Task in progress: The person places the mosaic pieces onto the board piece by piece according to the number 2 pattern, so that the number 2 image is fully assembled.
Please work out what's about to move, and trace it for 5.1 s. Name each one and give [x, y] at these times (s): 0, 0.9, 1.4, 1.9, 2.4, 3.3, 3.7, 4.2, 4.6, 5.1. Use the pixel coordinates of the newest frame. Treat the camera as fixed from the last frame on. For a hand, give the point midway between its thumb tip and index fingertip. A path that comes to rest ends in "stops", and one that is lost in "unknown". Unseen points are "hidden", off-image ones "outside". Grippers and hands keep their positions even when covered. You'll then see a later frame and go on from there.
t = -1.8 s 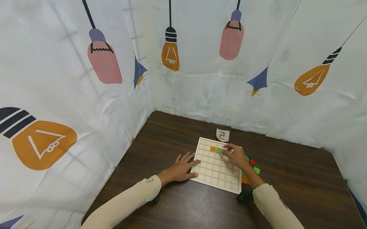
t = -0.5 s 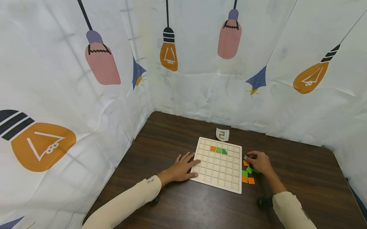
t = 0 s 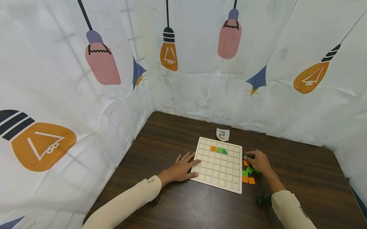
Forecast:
right hand: [241, 157] [240, 157] [239, 157] [240, 157] [245, 157] [253, 171] [253, 172] [253, 171] [253, 172] [249, 166]

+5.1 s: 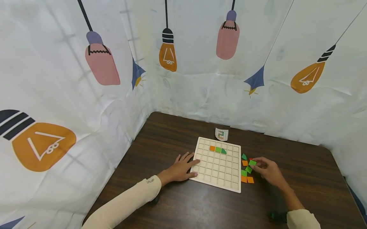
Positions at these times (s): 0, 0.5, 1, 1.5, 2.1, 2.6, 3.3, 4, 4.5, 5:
light green square tile: [252, 163] [242, 158] [233, 156] [227, 156] [225, 156] stops
right hand: [248, 166] [237, 161] [229, 158] [222, 158] [220, 158] [220, 158] [219, 158] [229, 156] [241, 155] [240, 157]

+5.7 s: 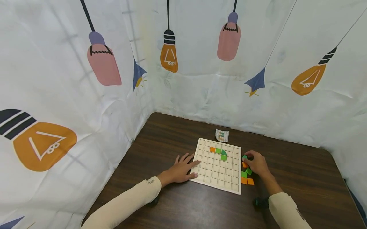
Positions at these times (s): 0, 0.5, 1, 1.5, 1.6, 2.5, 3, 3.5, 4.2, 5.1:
dark green quarter-circle tile: [244, 158] [245, 157] [246, 158] [242, 161] [241, 162] [231, 163] [228, 164] [226, 163] stops
right hand: [240, 159] [240, 158] [239, 159] [234, 163] [233, 163] [224, 166] [222, 167] [220, 166] stops

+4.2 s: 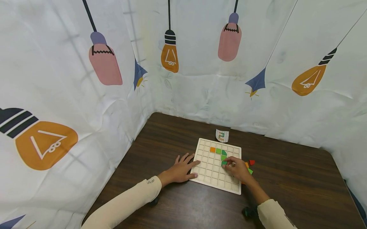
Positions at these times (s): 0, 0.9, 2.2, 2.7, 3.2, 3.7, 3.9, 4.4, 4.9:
right hand: [218, 166] [218, 166] [218, 165] [218, 166] [220, 165] [237, 158] [241, 161] [245, 170] [244, 173]

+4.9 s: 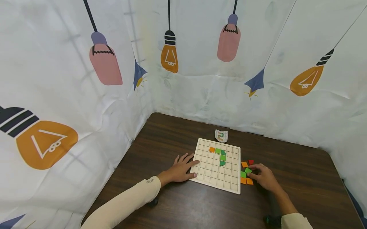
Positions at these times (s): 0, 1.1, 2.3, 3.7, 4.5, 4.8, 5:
light green square tile: [248, 171] [249, 170] [242, 165] [221, 163] [217, 162] stops
right hand: [244, 173] [244, 171] [237, 166] [216, 165] [211, 165] stops

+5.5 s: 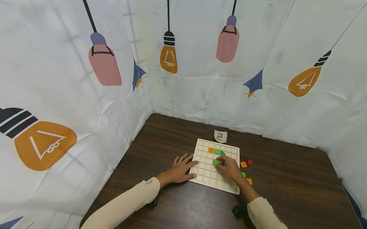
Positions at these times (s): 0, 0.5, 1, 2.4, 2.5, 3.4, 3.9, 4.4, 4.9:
right hand: [210, 165] [211, 165] [211, 165] [242, 161] [244, 161] [246, 164] [247, 165] [243, 166] [240, 164]

